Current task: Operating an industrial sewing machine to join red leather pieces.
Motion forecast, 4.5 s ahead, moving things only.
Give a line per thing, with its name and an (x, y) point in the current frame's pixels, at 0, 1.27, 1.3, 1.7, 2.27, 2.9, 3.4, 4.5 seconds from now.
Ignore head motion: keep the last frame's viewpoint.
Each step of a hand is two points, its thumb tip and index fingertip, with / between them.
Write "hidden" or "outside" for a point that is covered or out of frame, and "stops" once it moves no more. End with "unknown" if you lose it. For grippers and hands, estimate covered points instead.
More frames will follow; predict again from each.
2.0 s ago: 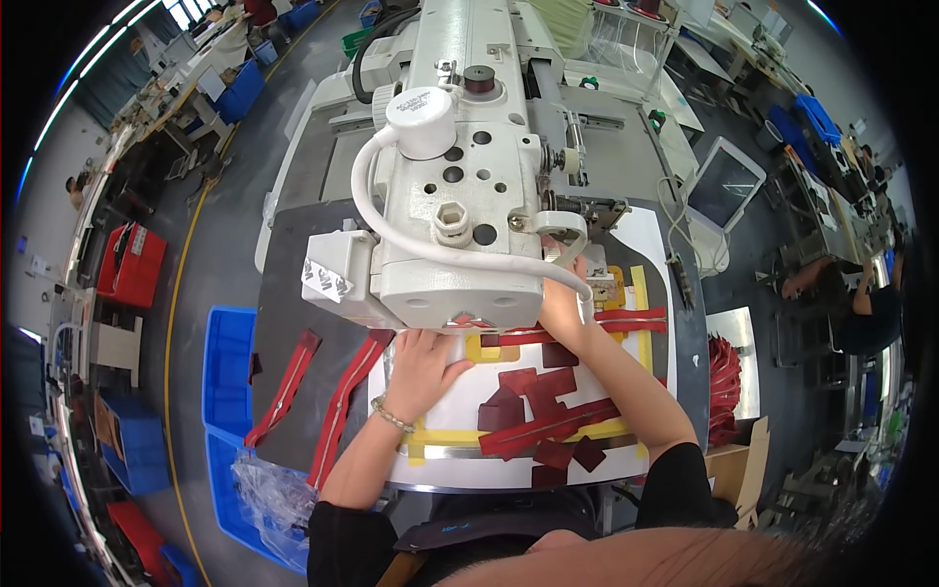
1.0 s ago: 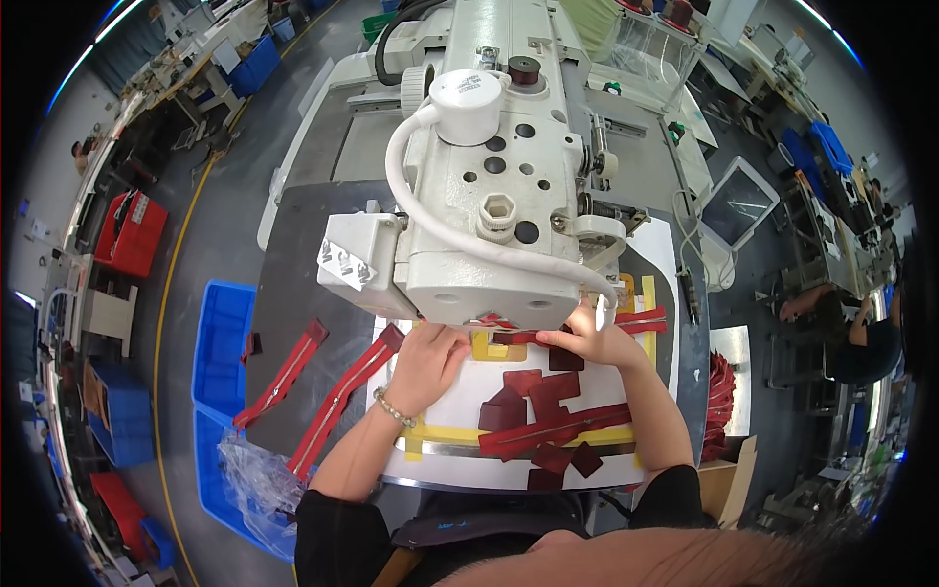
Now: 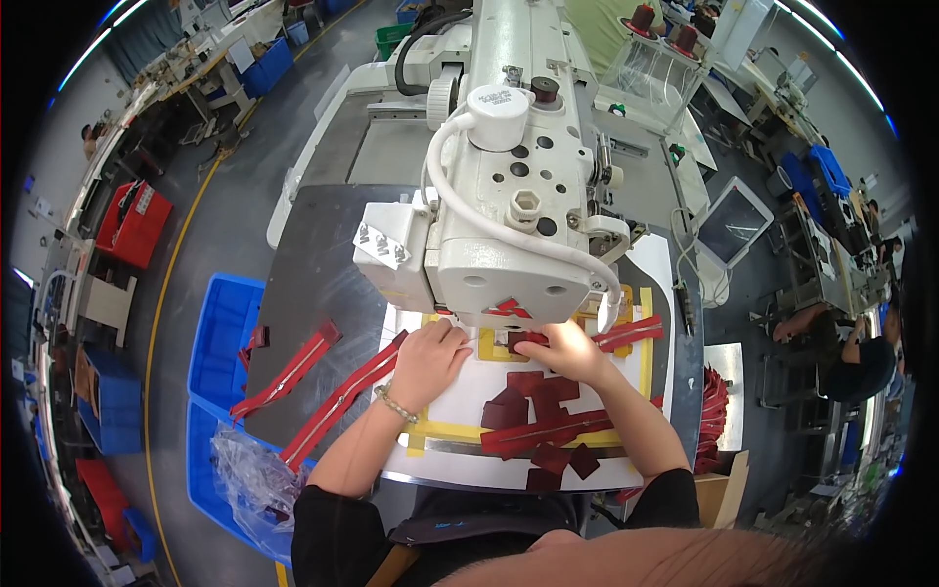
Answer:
red zipper strip with leather end tab: (599, 340) (592, 360) (593, 361) (547, 389) (543, 389) (552, 390) (388, 390) (341, 368)
red zipper strip with leather end tab: (340, 396) (340, 396) (340, 396) (340, 396) (340, 396) (340, 396) (340, 396) (279, 374)
left hand: (468, 350)/(461, 346) (491, 360)/(508, 331) (487, 364)/(506, 332) (485, 364)/(483, 357) (486, 357)/(476, 364) (488, 352)/(479, 358) (405, 321)/(414, 335) (253, 396)/(225, 369)
right hand: (519, 346)/(522, 333) (550, 372)/(549, 364) (544, 377)/(542, 369) (506, 383)/(504, 383) (506, 386)/(492, 399) (586, 430)/(572, 383) (507, 521)/(478, 489) (542, 475)/(539, 436)

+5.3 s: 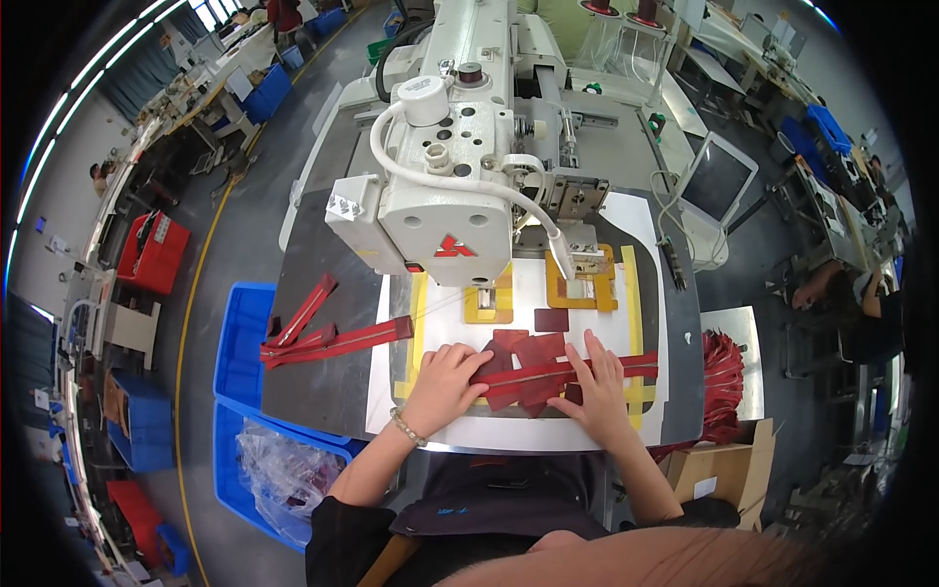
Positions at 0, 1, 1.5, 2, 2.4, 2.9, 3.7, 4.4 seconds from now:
dark red leather square: (540, 349) (529, 334) (508, 328) (507, 337) stops
left hand: (482, 391)/(489, 359) (521, 359)/(527, 349) (501, 337)/(494, 338) (502, 343)/(495, 343) (500, 340)/(491, 341) (500, 340)/(490, 341) (502, 343)/(490, 343) (505, 342)/(501, 346)
right hand: (550, 402)/(570, 347) (533, 337)/(541, 338) (513, 349)/(513, 327) (510, 354)/(513, 340) (507, 358)/(515, 348) (510, 350)/(516, 351) stops

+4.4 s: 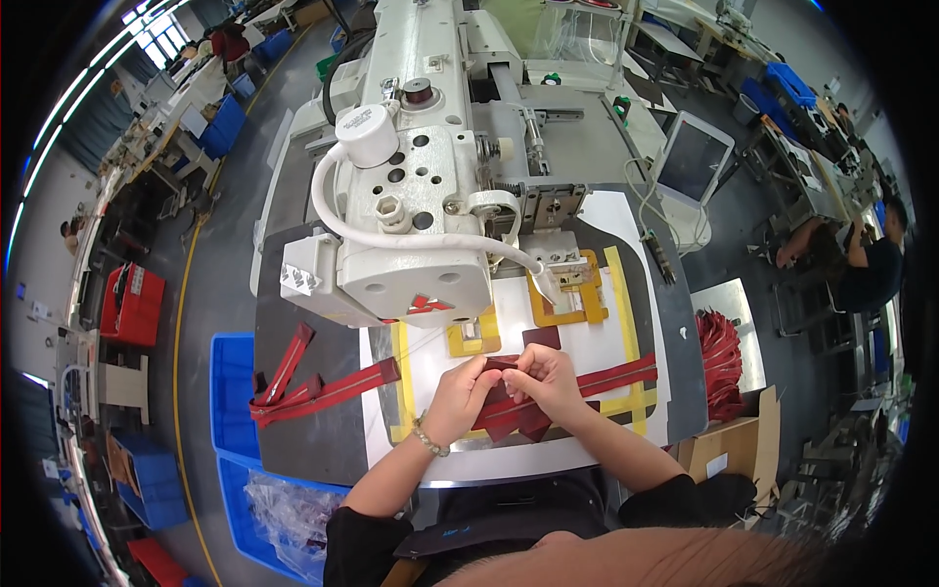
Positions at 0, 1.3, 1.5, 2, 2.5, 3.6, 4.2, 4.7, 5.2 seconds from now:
red zipper strip: (580, 386) (580, 386) (580, 386) (580, 386) (580, 386) (551, 378) (553, 363) (549, 313) (556, 307)
dark red leather square: (502, 364) (482, 381) (475, 343) (472, 329) (477, 330) (470, 333) (470, 333) hidden hidden
left hand: (496, 372)/(492, 375) (481, 393)/(470, 397) (462, 354)/(459, 350) (459, 361)/(465, 336) (457, 358)/(467, 335) (477, 412)/(479, 400) (474, 393)/(468, 389) (526, 395)/(512, 343) (513, 402)/(510, 361)
right hand: (504, 374)/(517, 377) (492, 399)/(500, 397) (480, 344)/(491, 351) (474, 325)/(484, 333) (484, 333)/(492, 329) (524, 360)/(516, 340) (626, 365)/(628, 358) (614, 298)/(616, 301) (512, 299)/(504, 290)

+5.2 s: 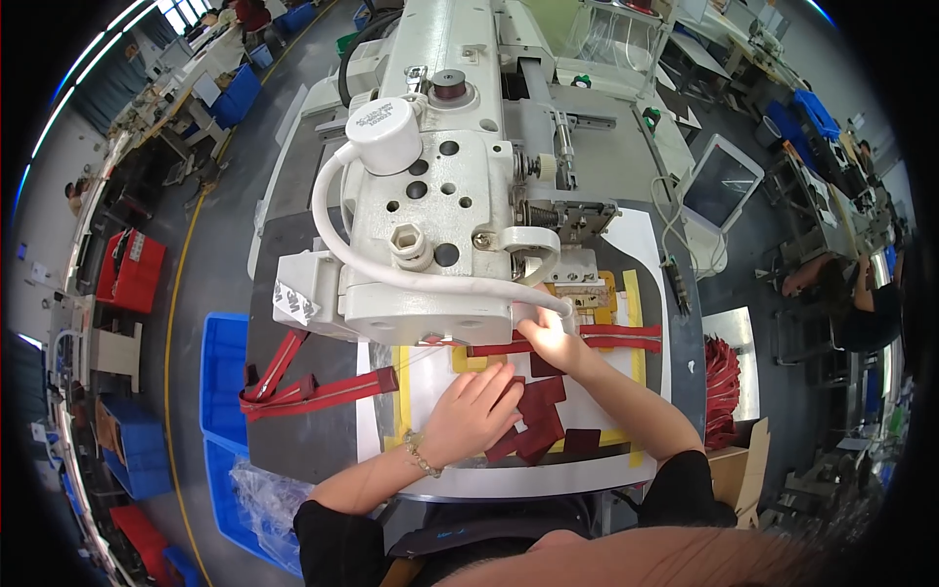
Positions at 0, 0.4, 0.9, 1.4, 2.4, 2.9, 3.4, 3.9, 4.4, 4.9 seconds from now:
red zipper strip: (572, 338) (600, 336) (634, 339) stops
left hand: (513, 422)/(515, 381) (510, 424)/(514, 385) (507, 432)/(508, 386) (510, 434)/(508, 391) (509, 434)/(512, 385) (504, 417)/(521, 385) (458, 385)/(467, 368) (495, 407)/(497, 377) (497, 411)/(498, 377) (510, 423)/(496, 389)
right hand: (523, 316)/(516, 306) (552, 357)/(530, 343) (552, 367)/(530, 350) (548, 371)/(527, 353) (547, 373)/(526, 356) (525, 377)/(507, 358) (521, 373)/(505, 362) (542, 372)/(524, 355) stops

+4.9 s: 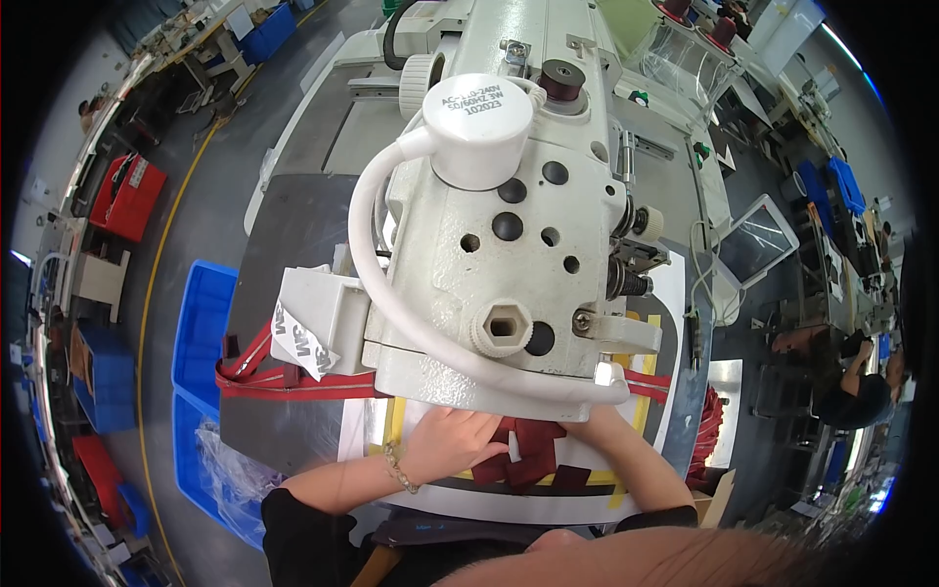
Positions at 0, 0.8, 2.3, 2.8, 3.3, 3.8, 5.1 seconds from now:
red zipper strip: (646, 384) (636, 384) (598, 375) (588, 375) (591, 371) stops
left hand: (503, 447)/(497, 411) (494, 437)/(501, 397) (467, 389)/(485, 372) (463, 384)/(471, 358) (465, 381)/(480, 355) (470, 378)/(476, 353) (460, 379)/(474, 349)
right hand: (546, 398)/(531, 378) (521, 399)/(517, 384) (518, 396)/(508, 379) (510, 396)/(500, 369) (513, 395)/(501, 366) (513, 394)/(499, 366) (510, 391)/(506, 379)

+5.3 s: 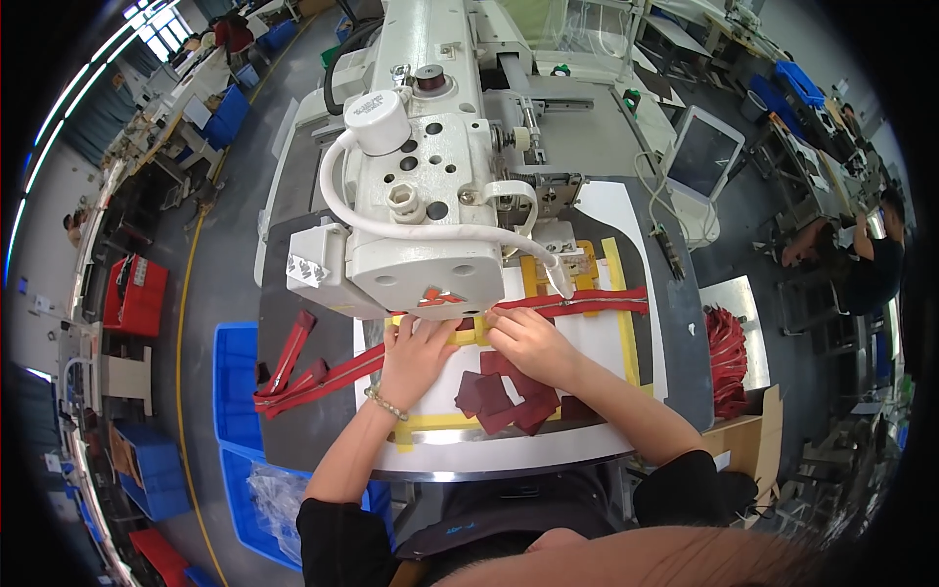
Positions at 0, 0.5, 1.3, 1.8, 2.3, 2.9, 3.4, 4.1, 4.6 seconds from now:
red zipper strip: (569, 302) (567, 286) (568, 289) (568, 309) (587, 306) (581, 304) (580, 306) (543, 369) (521, 387)
dark red leather square: hidden hidden hidden (477, 328) (477, 328) (480, 326) (476, 327) (482, 375) (468, 359)
left hand: (452, 346)/(451, 317) (456, 334)/(448, 301) (462, 336)/(450, 313) (466, 356)/(448, 313) (472, 357)/(444, 332) (448, 338)/(448, 338) (450, 337)/(451, 337) (468, 365)/(470, 383) (465, 348)/(454, 366)
right hand: (502, 345)/(498, 337) (502, 330)/(500, 322) (508, 333)/(509, 326) (514, 346)/(506, 336) (506, 306)/(506, 276) (516, 318)/(524, 317) (480, 323)/(483, 313) (492, 388)/(505, 398) (486, 385)/(486, 384)

